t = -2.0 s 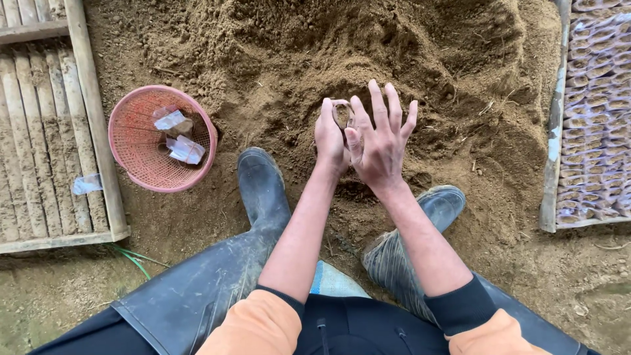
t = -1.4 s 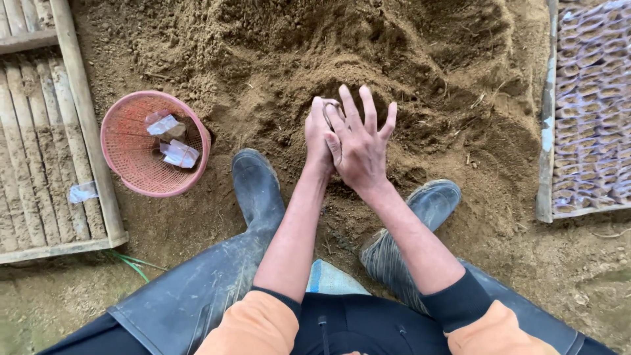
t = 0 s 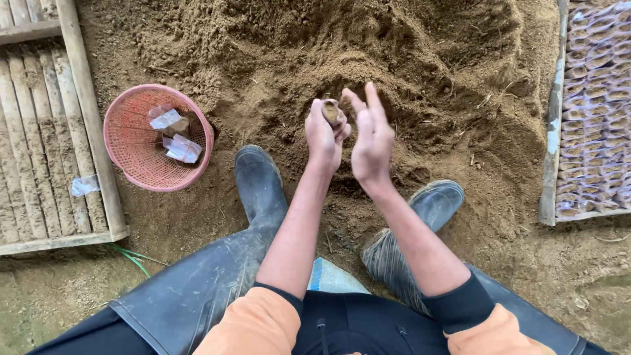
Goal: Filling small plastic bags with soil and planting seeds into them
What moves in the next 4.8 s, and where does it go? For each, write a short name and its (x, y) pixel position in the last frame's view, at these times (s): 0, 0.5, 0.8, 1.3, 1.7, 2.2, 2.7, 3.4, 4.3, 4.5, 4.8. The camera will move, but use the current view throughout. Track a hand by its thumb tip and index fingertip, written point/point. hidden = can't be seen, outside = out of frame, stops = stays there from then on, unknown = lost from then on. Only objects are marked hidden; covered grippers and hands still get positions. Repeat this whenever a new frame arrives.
small soil-filled plastic bag: (331, 112) (336, 110) (337, 111) (335, 113) (297, 107) (308, 111) (329, 114) (338, 109) stops
left hand: (320, 99)/(337, 107) (321, 100)/(343, 101) (327, 100)/(348, 102) (317, 96)/(338, 100) (285, 92)/(302, 96) (294, 96)/(312, 100) (316, 99)/(335, 104) (321, 98)/(343, 103) (323, 100)/(343, 106) (324, 94)/(344, 101) (323, 92)/(345, 102)
right hand: (363, 108)/(369, 83) (327, 133)/(332, 107) (326, 133)/(333, 108) (321, 138)/(329, 113) (348, 143)/(345, 131) (384, 107)/(374, 103) (374, 102)/(369, 80) (327, 132)/(333, 108) (325, 135)/(331, 107) (329, 133)/(334, 102) (337, 133)/(335, 99)

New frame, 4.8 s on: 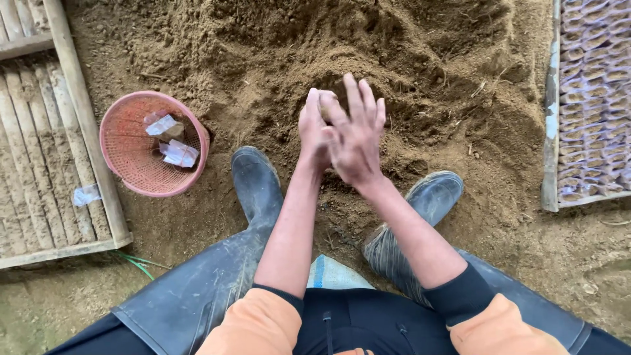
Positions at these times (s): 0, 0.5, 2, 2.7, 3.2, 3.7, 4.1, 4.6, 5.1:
small soil-filled plastic bag: (326, 105) (312, 106) (329, 102) (328, 104) (330, 101) (330, 105) (331, 107) (335, 109) (339, 111)
left hand: (311, 89)/(334, 98) (299, 88)/(317, 96) (310, 92)/(334, 95) (322, 94)/(336, 104) (312, 90)/(335, 97) (327, 96)/(336, 104) (314, 89)/(335, 98) (326, 93)/(343, 106) (324, 94)/(343, 103)
right hand: (325, 129)/(322, 95) (359, 126)/(356, 118) (317, 130)/(321, 99) (327, 128)/(329, 93) (321, 133)/(324, 97) (327, 127)/(330, 93) (348, 102)/(347, 88) (336, 106)/(338, 100) (367, 88)/(366, 90)

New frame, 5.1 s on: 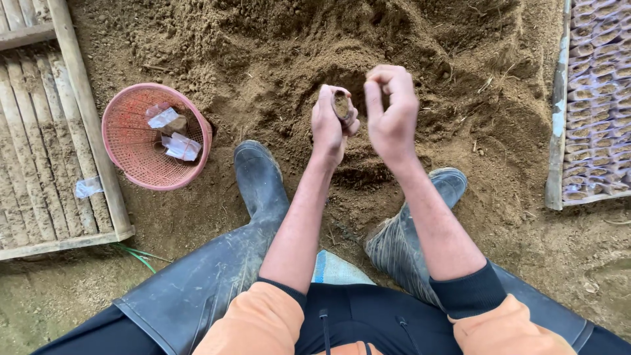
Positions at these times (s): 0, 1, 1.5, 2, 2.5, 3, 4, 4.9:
small soil-filled plastic bag: (342, 105) (302, 97) (298, 97) (306, 101) (326, 101) stops
left hand: (327, 87)/(346, 97) (288, 82)/(307, 88) (283, 81)/(303, 88) (294, 86)/(311, 93) (314, 91)/(340, 93) (312, 91)/(334, 96) stops
right hand: (372, 81)/(370, 83) (364, 117)/(368, 98) (329, 130)/(325, 125) (386, 88)/(367, 94) (332, 112)/(351, 73) (315, 128)/(321, 97) (328, 116)/(334, 115) (323, 127)/(326, 99)

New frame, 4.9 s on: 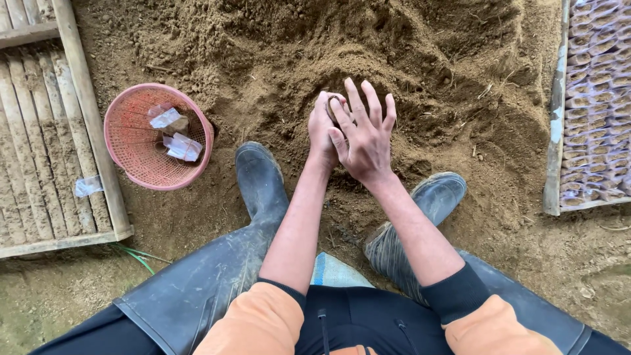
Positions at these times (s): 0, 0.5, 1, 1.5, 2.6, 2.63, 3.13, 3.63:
small soil-filled plastic bag: (334, 106) (332, 106) (334, 113) (339, 114) (443, 138) (439, 137) (387, 137) (444, 115)
left hand: (321, 94)/(342, 101) (319, 91)/(340, 94) (294, 106)/(328, 89) (312, 117)/(328, 92) (390, 120)/(353, 104) (386, 118)/(354, 104) (358, 109)/(328, 93) (363, 168)/(399, 144)
right hand: (328, 130)/(331, 102) (334, 129)/(340, 90) (323, 130)/(335, 105) (338, 134)/(338, 114) (449, 148)/(449, 139) (444, 148)/(445, 139) (390, 149)/(391, 140) (455, 125)/(453, 112)

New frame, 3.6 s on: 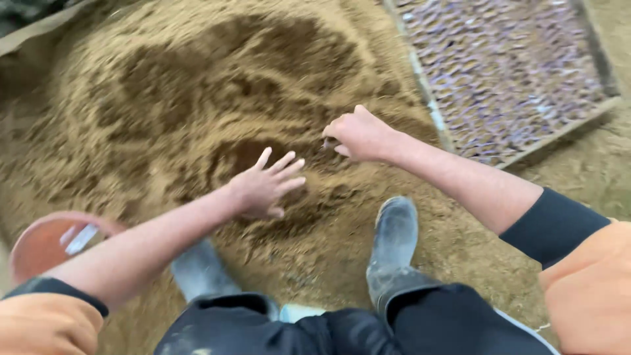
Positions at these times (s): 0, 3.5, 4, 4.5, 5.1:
left hand: (279, 215)/(304, 181) (408, 157)/(394, 136) (411, 154)/(397, 134) (413, 152)/(400, 129) (403, 156)/(400, 144)
right hand: (340, 150)/(335, 141) (603, 31)/(623, 17) unknown

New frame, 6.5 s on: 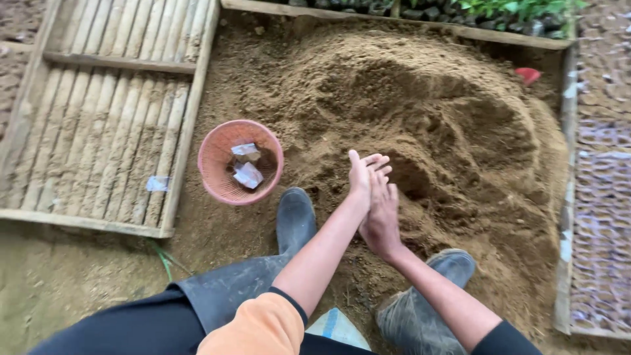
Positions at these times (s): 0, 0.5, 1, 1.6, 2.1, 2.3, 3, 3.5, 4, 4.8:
small empty clear plastic bag: (244, 149) (244, 149) (246, 149) (249, 149) (244, 140) (248, 141) (319, 142) (409, 157) (443, 167) (421, 175)
left hand: (352, 149)/(381, 156) (372, 151)/(394, 166) (313, 119)/(304, 126) (252, 154)/(245, 149) (243, 143)/(242, 144) (249, 137)/(248, 137) (316, 148)/(318, 139) (406, 157)/(404, 148) (428, 168)/(428, 162) (417, 175)/(416, 175)
right hand: (372, 207)/(369, 179) (387, 215)/(374, 181) (349, 194)/(364, 168) (367, 193)/(366, 188) (373, 184)/(369, 181) (377, 179)/(377, 173) (386, 174)/(387, 184) (406, 177)/(405, 169) (436, 175)/(430, 173) (413, 183)/(428, 166)

